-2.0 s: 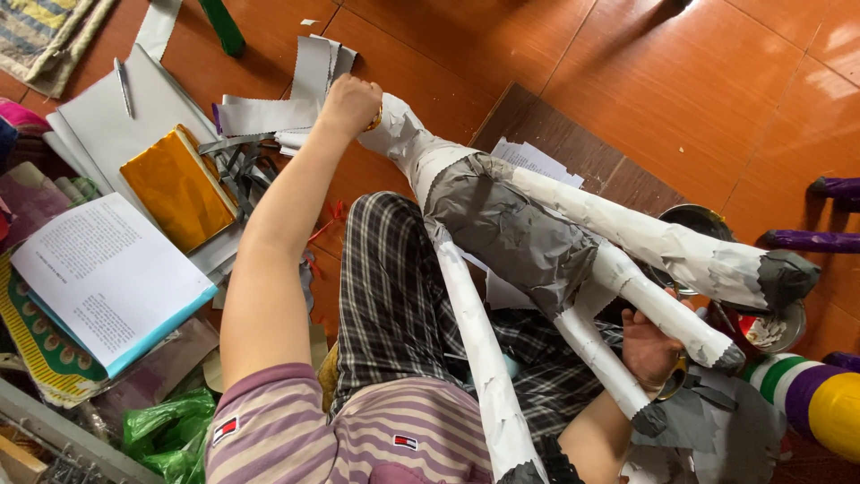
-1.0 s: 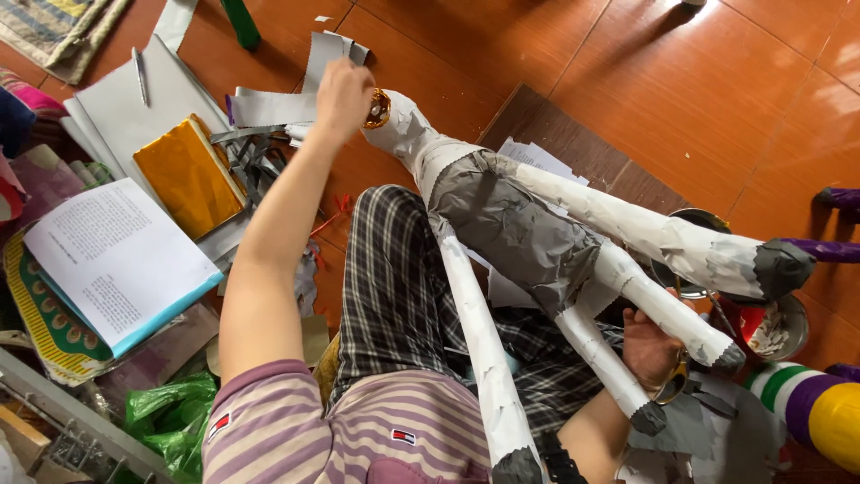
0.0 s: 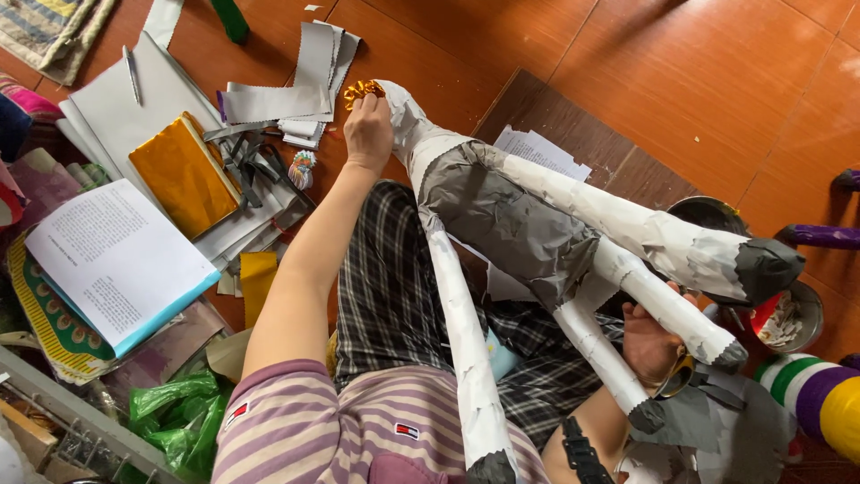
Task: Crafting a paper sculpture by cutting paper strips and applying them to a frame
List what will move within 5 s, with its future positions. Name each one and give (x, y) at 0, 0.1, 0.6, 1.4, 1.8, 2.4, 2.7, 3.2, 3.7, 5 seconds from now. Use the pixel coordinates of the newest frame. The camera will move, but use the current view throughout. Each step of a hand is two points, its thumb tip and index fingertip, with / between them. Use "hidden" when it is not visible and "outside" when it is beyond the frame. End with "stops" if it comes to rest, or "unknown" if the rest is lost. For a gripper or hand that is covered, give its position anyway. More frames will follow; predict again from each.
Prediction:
white paper horse sculpture: (511, 218) (511, 217) (508, 213) (500, 214) (505, 214) (510, 210) (512, 213) (512, 213) (516, 201) (445, 42)
stack of white paper pieces: (505, 282) (505, 282) (505, 282) (505, 282) (505, 282) (505, 282) (505, 282) (505, 282) hidden (564, 293)
left hand: (379, 111)/(383, 115) (384, 110)/(380, 116) (385, 105)/(375, 108) (380, 107)/(375, 109) (335, 79)/(336, 78) (357, 93)/(342, 68) (350, 99)/(359, 57) (358, 91)/(365, 62) (423, 310)/(460, 246) (503, 282)/(507, 265)
right hand: (676, 341)/(689, 296) (678, 340)/(692, 292) (675, 335)/(688, 288) (677, 335)/(677, 287) (674, 332)/(683, 287) (676, 331)/(686, 288) (676, 335)/(684, 291) (675, 332)/(686, 290) (674, 325)/(684, 280) (603, 294)/(600, 299)

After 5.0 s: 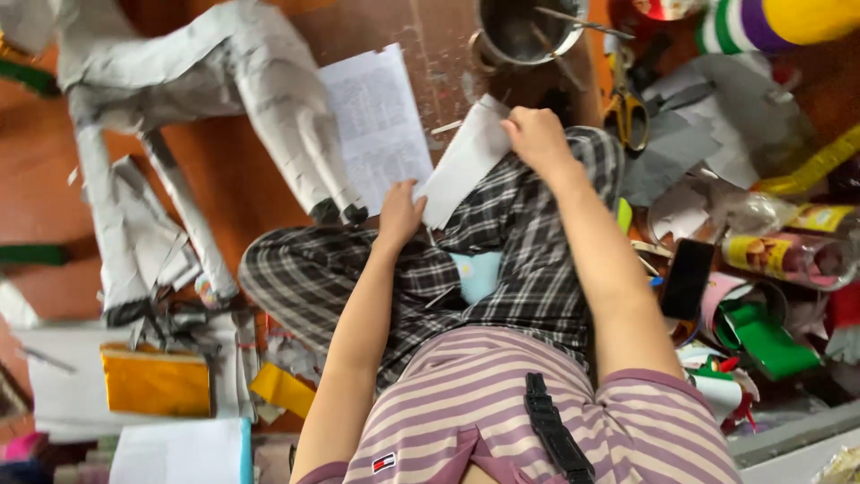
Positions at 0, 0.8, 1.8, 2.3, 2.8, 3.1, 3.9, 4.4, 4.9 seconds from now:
stack of white paper pieces: (464, 161) (464, 158) (456, 141) (462, 146) (466, 143) (464, 149) (451, 151) stops
white paper strip: hidden hidden hidden hidden hidden hidden (413, 129) (380, 150) (380, 151)
wooden glue stick: hidden (550, 57) (550, 57) (550, 57) (550, 57) (550, 57) (550, 57) (530, 37) (483, 64)
left hand: (424, 198)/(415, 182) (440, 207)/(422, 188) (434, 178)/(431, 170) (442, 186)/(430, 168) (438, 191)/(430, 165) (438, 189)/(438, 160) (401, 147)/(414, 151) (398, 168)/(386, 160) (385, 165)/(379, 163)
right hand: (500, 122)/(505, 128) (622, 147)/(624, 134) (459, 176)/(465, 180) (483, 184)/(493, 195) (484, 152)/(489, 157) (468, 177)/(475, 183) (420, 186)/(423, 175) (541, 74)/(541, 68) (493, 103)/(482, 103)

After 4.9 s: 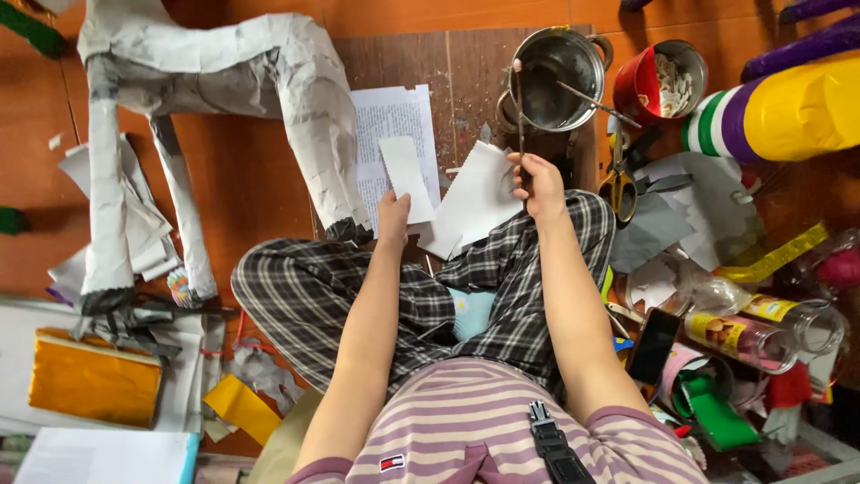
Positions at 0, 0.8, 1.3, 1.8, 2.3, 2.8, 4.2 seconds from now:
white paper strip: (406, 177) (412, 175) (421, 172) (410, 168) (418, 176) (426, 179) (425, 184)
wooden glue stick: (519, 121) (413, 171) (434, 235) (447, 235) (412, 168) (427, 162) (552, 90)
left hand: (410, 191)/(401, 188) (409, 196)/(407, 203) (412, 198)/(409, 200) (408, 183)/(410, 184) (413, 198)/(410, 202) (417, 196)/(413, 199) (420, 183)/(423, 180)
right hand: (522, 156)/(511, 154) (445, 209)/(430, 190) (466, 270)/(454, 252) (476, 276)/(465, 257) (442, 205)/(429, 183) (451, 203)/(442, 180) (544, 143)/(554, 108)

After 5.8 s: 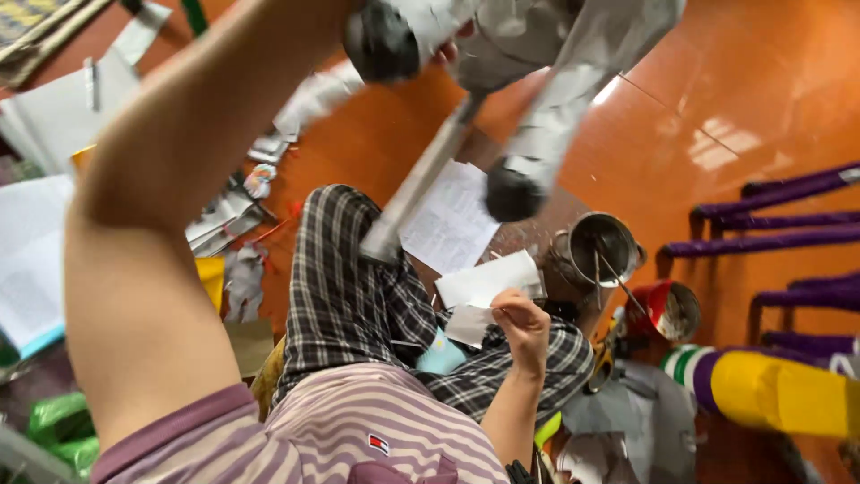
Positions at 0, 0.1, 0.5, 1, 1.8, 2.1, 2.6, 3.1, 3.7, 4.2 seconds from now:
white paper strip: (469, 324) (465, 324) (472, 332) (543, 148) (540, 161) (540, 165) (529, 177) (533, 173) (540, 163) (543, 153)
right hand: (491, 308)/(494, 306) (487, 317)/(489, 317) (492, 319)/(493, 320) (571, 109)/(579, 117) (565, 116)/(628, 85) (573, 119)/(627, 96) (503, 222)/(503, 214) (519, 204)/(529, 206) (536, 197)/(537, 184) (523, 191)/(524, 173)

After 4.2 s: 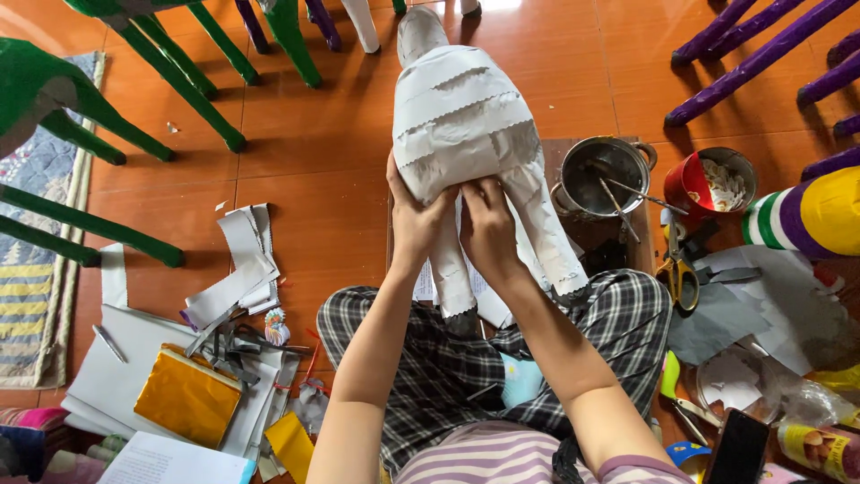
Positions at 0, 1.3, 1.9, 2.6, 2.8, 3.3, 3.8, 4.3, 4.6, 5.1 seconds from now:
white paper horse sculpture: (460, 114) (420, 89) (400, 108) (401, 102) (411, 102) (440, 100) (461, 125) (444, 144) (446, 142) (431, 103)
white paper strip: (461, 161) (420, 134) (408, 154) (417, 140) (421, 145) (450, 142) hidden hidden hidden hidden
left hand: (457, 181)/(386, 141) (414, 164)/(372, 146) (410, 182)/(340, 151) (423, 165)/(395, 117) (387, 181)/(347, 141) (436, 241)/(422, 220) (371, 223)/(341, 208) (383, 240)/(367, 232) (388, 252)/(360, 227) (381, 244)/(364, 225)
right hand: (472, 201)/(460, 186) (451, 137)/(440, 136) (484, 144)/(489, 128) (445, 150)/(425, 108) (496, 123)/(488, 95) (419, 275)/(437, 222) (490, 236)/(500, 216) (476, 223)/(487, 217) (459, 242)/(459, 242) (340, 173)/(359, 167)

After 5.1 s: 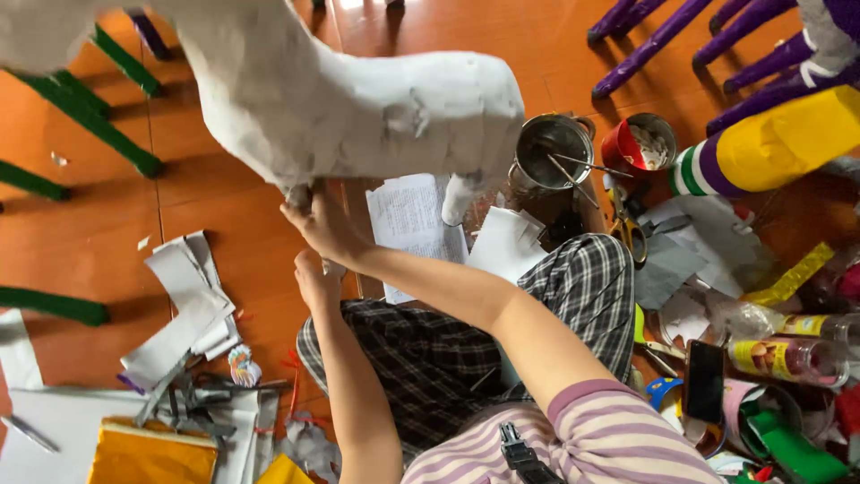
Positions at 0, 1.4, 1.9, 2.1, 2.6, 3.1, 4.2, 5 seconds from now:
white paper horse sculpture: (363, 114) hidden outside outside outside outside outside hidden
grey paper horse frame: hidden hidden hidden hidden outside outside outside (433, 125)
left hand: (332, 269)/(309, 252) (410, 246)/(408, 249) (417, 233)/(414, 239) (417, 234)/(412, 237) (479, 230)/(488, 204) (645, 247)/(633, 251) (630, 242)/(620, 246) (336, 209)/(320, 200)

